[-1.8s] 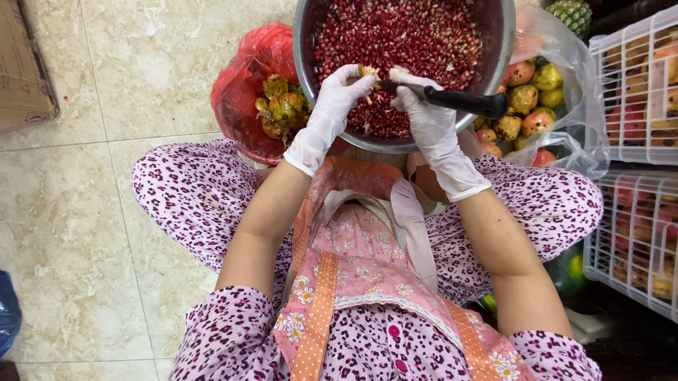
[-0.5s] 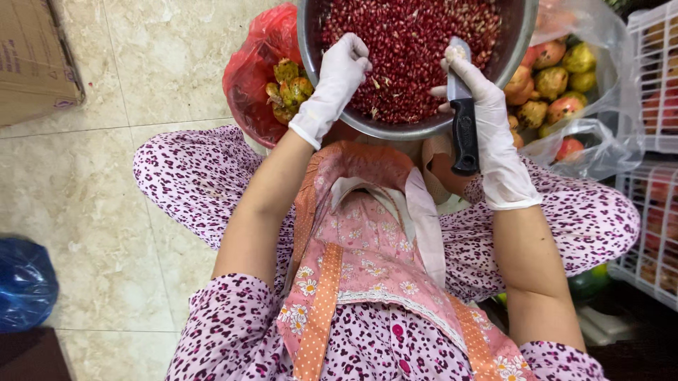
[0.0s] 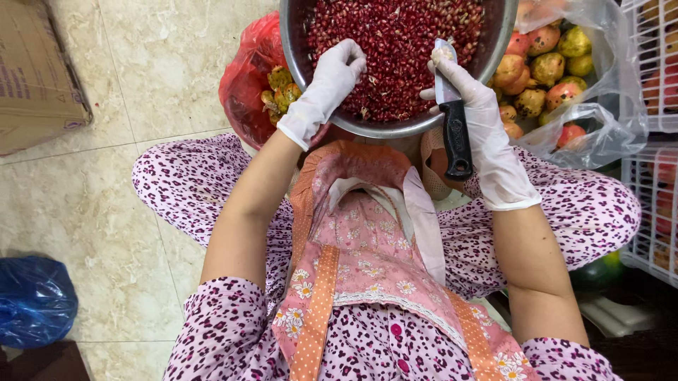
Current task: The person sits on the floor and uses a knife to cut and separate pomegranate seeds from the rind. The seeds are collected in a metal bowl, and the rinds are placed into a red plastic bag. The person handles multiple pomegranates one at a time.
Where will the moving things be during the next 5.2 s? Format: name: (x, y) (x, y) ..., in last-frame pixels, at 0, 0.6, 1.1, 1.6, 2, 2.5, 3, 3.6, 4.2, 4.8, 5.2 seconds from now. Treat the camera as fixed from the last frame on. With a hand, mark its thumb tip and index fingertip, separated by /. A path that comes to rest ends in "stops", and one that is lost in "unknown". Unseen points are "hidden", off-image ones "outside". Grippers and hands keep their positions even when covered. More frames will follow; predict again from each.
black-handled knife: (452, 110) (449, 109) (447, 112) (443, 112) (438, 115) (435, 116) (428, 115) (425, 110) (418, 109) (416, 111) (426, 97)
small piece of pomegranate rind and pith: hidden (360, 71) hidden hidden hidden hidden hidden (389, 88) (391, 84) (391, 89) (368, 77)
left hand: (363, 64)/(362, 62) (366, 55)/(367, 55) (361, 106)/(363, 102) (370, 73)/(371, 73) (357, 84)/(368, 81) (360, 87)/(362, 88) (363, 98)/(363, 100) (388, 86)/(389, 87) (394, 83)/(395, 88) (388, 85)/(389, 91) (377, 76)/(381, 69)
right hand: (447, 60)/(429, 63) (442, 76)/(431, 60) (437, 82)/(430, 57) (431, 96)/(428, 60) (432, 115)/(424, 65) (426, 109)/(422, 67) (418, 117)/(416, 70) (395, 95)/(404, 90) (391, 94)/(399, 90) (400, 86)/(395, 87) (403, 98)/(404, 63)

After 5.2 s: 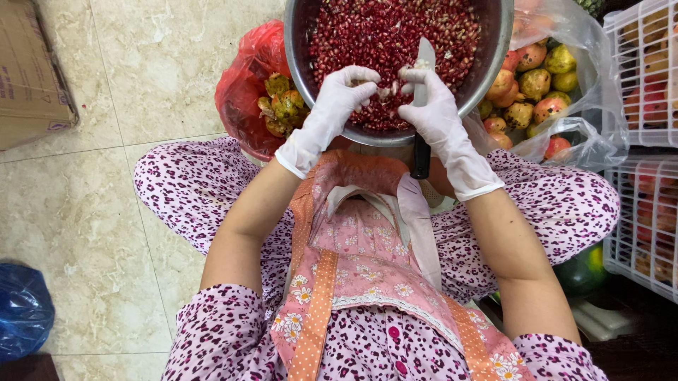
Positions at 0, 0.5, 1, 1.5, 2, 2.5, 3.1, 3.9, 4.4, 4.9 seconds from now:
black-handled knife: (423, 108) (435, 104) (426, 110) (453, 97) (402, 104) (409, 85) (404, 95) (402, 94) (404, 96) (413, 96)
small piece of pomegranate rind and pith: (366, 87) (351, 83) (336, 78) (318, 73) (340, 88) (353, 91) (365, 95) (364, 102) (365, 106) (368, 91)
left hand: (374, 86)/(378, 79) (380, 92)/(383, 90) (393, 90)/(393, 95) (326, 58)/(325, 62) (340, 90)/(334, 90) (364, 88)/(362, 80) (372, 82)/(377, 85) (370, 83)/(374, 90) (371, 85)/(374, 92) (362, 78)/(369, 84)
right hand: (400, 108)/(402, 74) (416, 91)/(408, 75) (404, 101)/(398, 89) (439, 78)/(446, 29) (376, 97)/(368, 76) (379, 81)/(386, 76) (374, 89)/(382, 84) (369, 95)/(374, 84) (371, 96)/(378, 86) (381, 86)/(381, 72)

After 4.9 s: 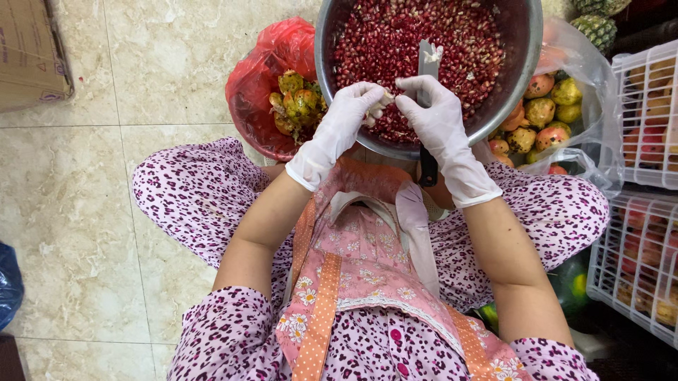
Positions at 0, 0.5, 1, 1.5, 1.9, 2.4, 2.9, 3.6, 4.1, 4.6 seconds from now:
black-handled knife: (428, 113) (405, 119) (406, 118) (395, 113) (435, 88) (479, 106) (484, 116) (490, 137) (481, 144) (484, 144)
small piece of pomegranate rind and pith: (381, 102) (382, 89) (383, 85) (374, 89) (332, 69) hidden hidden hidden hidden hidden
left hand: (378, 88)/(383, 94) (374, 87)/(381, 89) (373, 83)/(378, 82) (381, 87)/(377, 76) (332, 61)/(329, 47) (281, 77)/(279, 78) (375, 90)/(381, 80) (330, 65)/(333, 65) (373, 118)/(381, 118) (380, 103)/(380, 105)
right hand: (397, 100)/(399, 85) (372, 120)/(379, 108) (380, 114)/(385, 107) (394, 122)/(395, 122) (435, 107)/(424, 97) (474, 102)/(456, 59) (472, 115)/(469, 69) (480, 124)/(477, 83) stops

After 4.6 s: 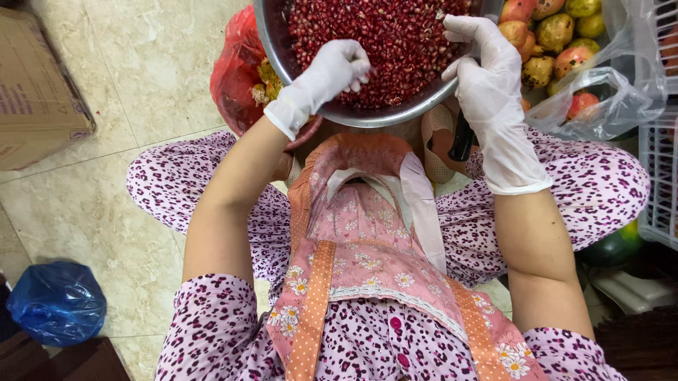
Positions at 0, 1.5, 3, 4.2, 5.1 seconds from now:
black-handled knife: (474, 85) (409, 67) (398, 65) (394, 74) (393, 100)
red-orange pomegranate: hidden hidden (542, 49) (349, 40) (346, 53)
left hand: (365, 67)/(366, 69) (348, 23)/outside (378, 64)/(387, 52) (343, 51)/(344, 13) (354, 66)/(338, 14)
right hand: (464, 63)/(448, 22) (350, 96)/(354, 88) (573, 17)/(563, 5) (385, 66)/(389, 29) (373, 78)/(377, 48)

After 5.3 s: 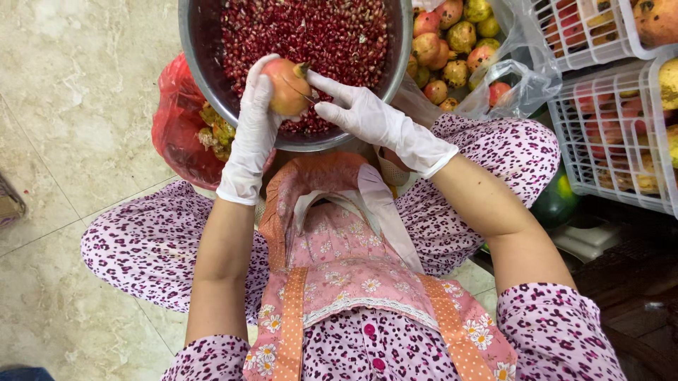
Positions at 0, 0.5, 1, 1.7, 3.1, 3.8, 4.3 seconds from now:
black-handled knife: (341, 120) (343, 121) (343, 114) (347, 112) (364, 118) (369, 116) (361, 127)
red-orange pomegranate: (285, 88) (284, 92) (293, 91) (297, 97) (291, 107) stops
yellowish pomegranate crown cap: hidden hidden hidden hidden (313, 68) (295, 56) (307, 65)
left hand: (260, 80)/(273, 59) (235, 72)/(273, 58) (283, 83)/(289, 66) (291, 79)/(304, 74) (303, 74)/(301, 64) (284, 57)/(283, 61) (302, 68)/(301, 69)
right hand: (317, 109)/(310, 62) (317, 103)/(306, 80) (331, 107)/(322, 68) (334, 109)/(325, 75) (338, 62)/(358, 106) (335, 78)/(325, 50) (316, 96)/(313, 57)

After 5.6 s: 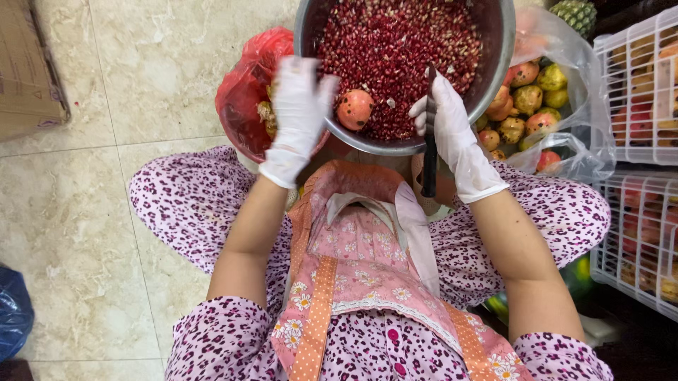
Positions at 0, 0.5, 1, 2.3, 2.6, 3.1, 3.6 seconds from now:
black-handled knife: (430, 131) (417, 154) (417, 155) (416, 147) (413, 149) (418, 127) (418, 146)
red-orange pomegranate: (355, 109) (364, 87) (373, 88) (377, 73) (372, 78) (369, 85) (378, 68)
left hand: (336, 85)/(313, 66) (359, 81)/(359, 63) (384, 81)/(373, 63) (376, 64)/(370, 47) (376, 68)/(366, 55) (355, 60)/(378, 78) (367, 64)/(367, 42)
right hand: (439, 72)/(420, 70) (401, 112)/(386, 92) (392, 117)/(385, 93) (403, 104)/(394, 75) (387, 112)/(394, 75) (393, 120)/(397, 79) (403, 104)/(394, 73)

